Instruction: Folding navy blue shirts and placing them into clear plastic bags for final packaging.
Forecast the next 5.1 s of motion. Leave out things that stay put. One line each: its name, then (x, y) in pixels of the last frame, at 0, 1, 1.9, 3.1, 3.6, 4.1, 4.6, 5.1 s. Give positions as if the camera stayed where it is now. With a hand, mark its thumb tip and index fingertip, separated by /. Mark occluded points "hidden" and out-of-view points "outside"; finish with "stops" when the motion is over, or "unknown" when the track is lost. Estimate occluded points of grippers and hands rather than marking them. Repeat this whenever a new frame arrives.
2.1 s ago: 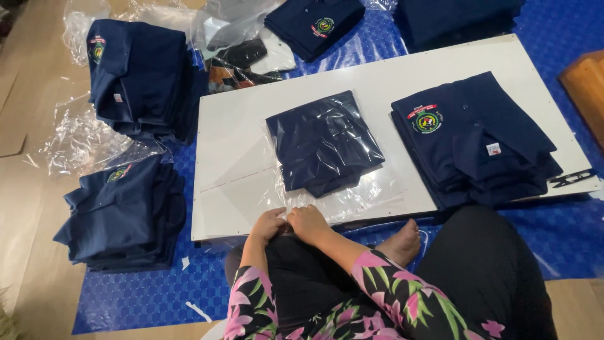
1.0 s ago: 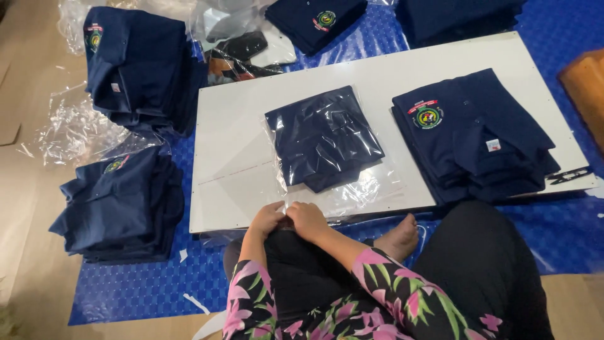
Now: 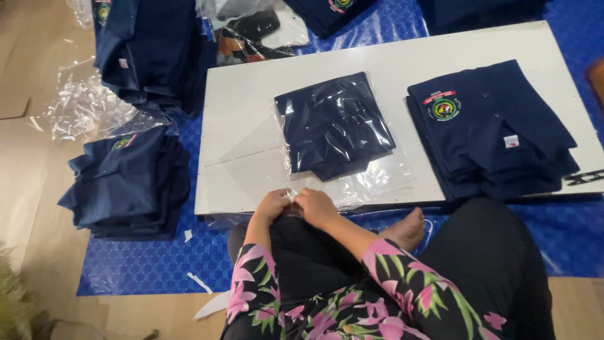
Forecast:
left hand: (296, 205)/(296, 192) (300, 212)/(299, 193) (280, 188)/(289, 164) (285, 188)/(288, 188) (285, 187)/(288, 190) (285, 182)/(288, 187) (289, 181)/(289, 189) (280, 181)/(276, 183)
right hand: (295, 207)/(299, 207) (378, 190)/(379, 192) (430, 152)/(422, 143) (404, 157)/(398, 159) (402, 159)/(397, 162) (399, 154)/(396, 160) (399, 153)/(400, 165) (404, 152)/(411, 154)

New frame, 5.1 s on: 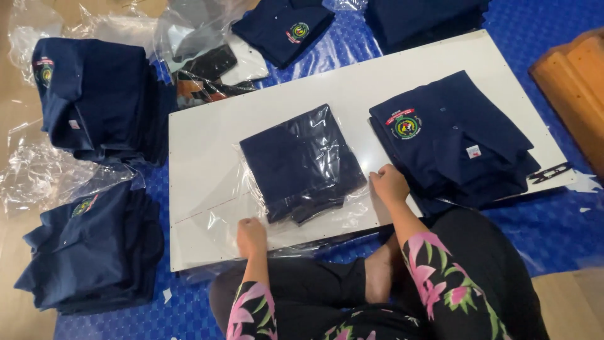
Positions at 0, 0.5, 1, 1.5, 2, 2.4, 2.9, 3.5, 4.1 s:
navy shirt in clear plastic bag: (302, 164) (303, 166) (275, 140) (291, 175) (299, 179) (299, 179) (299, 177) (307, 174) (308, 173)
left hand: (255, 221)/(251, 223) (341, 230)/(315, 196) (300, 213)/(285, 203) (269, 219)/(268, 218) (317, 227)/(317, 234) (283, 221)/(277, 214) (297, 214)/(298, 215) (326, 205)/(317, 211) (322, 207)/(325, 215)
right hand: (373, 174)/(381, 174) (359, 182)/(362, 182) (302, 220)/(267, 213) (345, 210)/(344, 205) (324, 226)/(324, 220) (311, 216)/(315, 208) (313, 198)/(315, 200) (336, 197)/(334, 182) (346, 180)/(346, 173)

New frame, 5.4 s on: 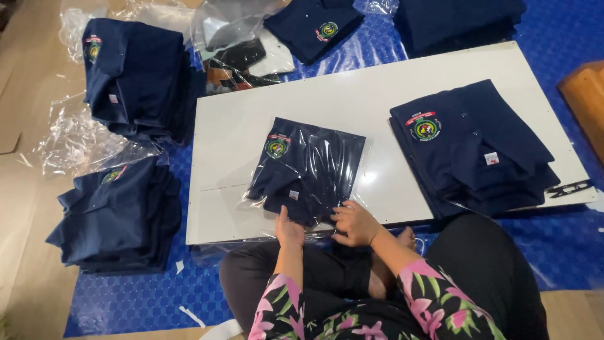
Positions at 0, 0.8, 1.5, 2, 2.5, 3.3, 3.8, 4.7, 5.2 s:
navy shirt in clear plastic bag: (308, 172) (281, 199) (193, 333) (186, 339) (206, 314) stops
folded navy polo shirt: (470, 137) (470, 137) (470, 137) (470, 137) (470, 137) (470, 137) (465, 138) (415, 164) (404, 166)
left hand: (283, 206)/(285, 207) (252, 211)/(256, 206) outside (206, 301)/(184, 304) (340, 233)/(328, 213) (394, 203)/(392, 199) (425, 173)/(428, 184) (379, 189)/(378, 181) (361, 193)/(355, 181)
right hand: (330, 237)/(339, 231) (351, 217)/(349, 199) (348, 208)/(355, 188) (348, 208)/(353, 187) (386, 197)/(389, 182) (444, 191)/(445, 183) (437, 184)/(438, 181) (482, 177)/(492, 181) (454, 180)/(462, 171)

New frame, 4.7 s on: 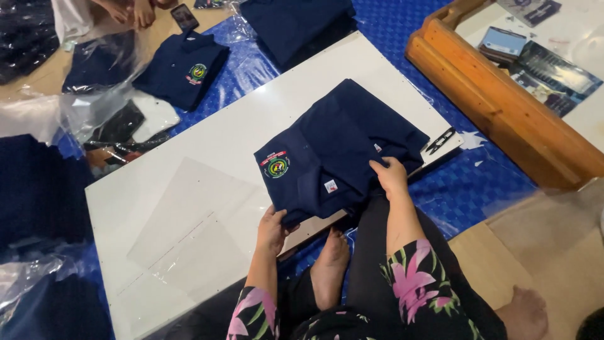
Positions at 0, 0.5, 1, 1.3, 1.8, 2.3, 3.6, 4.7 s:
folded navy polo shirt: (316, 168) (304, 176) (289, 196) (290, 198) (303, 182) (286, 205) (285, 226) (276, 278)
clear plastic bag: (212, 247) (212, 247) (212, 247) (212, 247) (217, 244) (197, 252) (197, 239) (193, 236)
left hand: (287, 209)/(285, 200) (269, 221)/(263, 210) (303, 219)/(296, 201) (321, 237)/(309, 214) (242, 261)/(242, 259) (216, 261)/(216, 262) (237, 246)/(237, 244) (232, 242)/(238, 229)
right hand: (370, 160)/(382, 158) (342, 177)/(348, 164) (301, 197)/(304, 198) (301, 214)/(311, 191) (320, 192)/(319, 169) (312, 217)/(300, 198) (317, 232)/(299, 215) (297, 264)/(278, 256)

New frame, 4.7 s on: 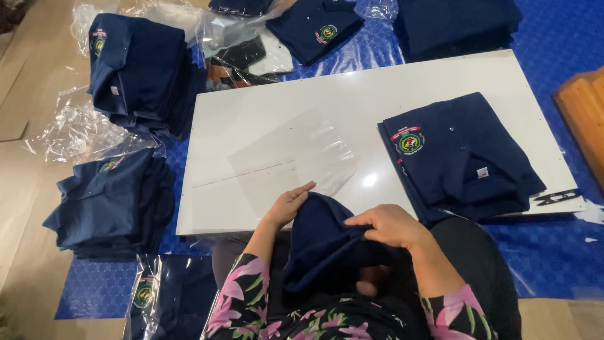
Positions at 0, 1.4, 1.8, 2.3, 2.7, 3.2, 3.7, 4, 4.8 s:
folded navy polo shirt: (330, 241) (336, 240) (333, 226) (352, 207) (340, 196) (318, 193) (314, 199) (318, 204) (344, 177)
clear plastic bag: (294, 165) (298, 173) (307, 168) (301, 168) (307, 167) (295, 173) (294, 171) (292, 169) (339, 160)
left hand: (307, 191)/(315, 183) (295, 202)/(307, 186) (301, 201)/(319, 188) (306, 207)/(326, 187) (319, 204)/(337, 183) (334, 193)/(336, 175) (271, 195)/(261, 184) (287, 176)/(261, 153) (312, 206)/(277, 181)
right hand: (363, 236)/(347, 221) (357, 229)/(345, 218) (362, 221)/(350, 206) (365, 208)/(361, 193) (355, 204)/(356, 186) (335, 211)/(333, 183) (336, 207)/(332, 193) (342, 206)/(337, 192) (352, 194)/(351, 181)

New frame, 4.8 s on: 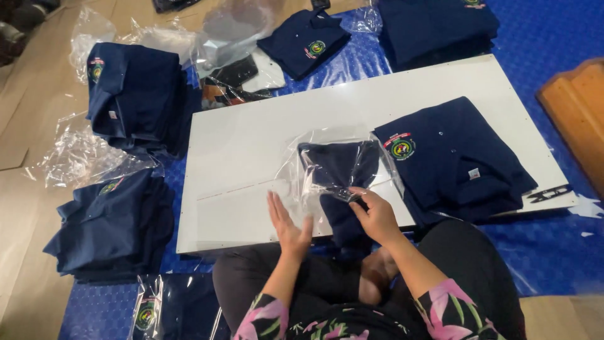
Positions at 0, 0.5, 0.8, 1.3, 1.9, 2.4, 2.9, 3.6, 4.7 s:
folded navy polo shirt: (342, 186) (326, 182) (340, 179) (342, 172) (323, 184) (325, 189) (315, 181) (312, 180) (312, 169)
clear plastic bag: (335, 170) (316, 171) (338, 170) (349, 175) (323, 182) (325, 187) (315, 181) (313, 182) (316, 175)
left hand: (312, 216)/(276, 194) (371, 203)/(374, 198) (360, 221)/(353, 194) (347, 225)/(338, 212) (294, 206)/(309, 209) (305, 213)/(295, 211) (257, 205)/(242, 209) (350, 257)/(335, 229) (272, 211)/(255, 207)
right hand: (351, 203)/(349, 190) (351, 214)/(351, 211) (354, 198)/(367, 174) (367, 186)/(371, 173) (346, 193)/(352, 182) (322, 224)/(325, 192) (332, 227)/(326, 193) (316, 216)/(318, 199) (326, 220)/(319, 204)

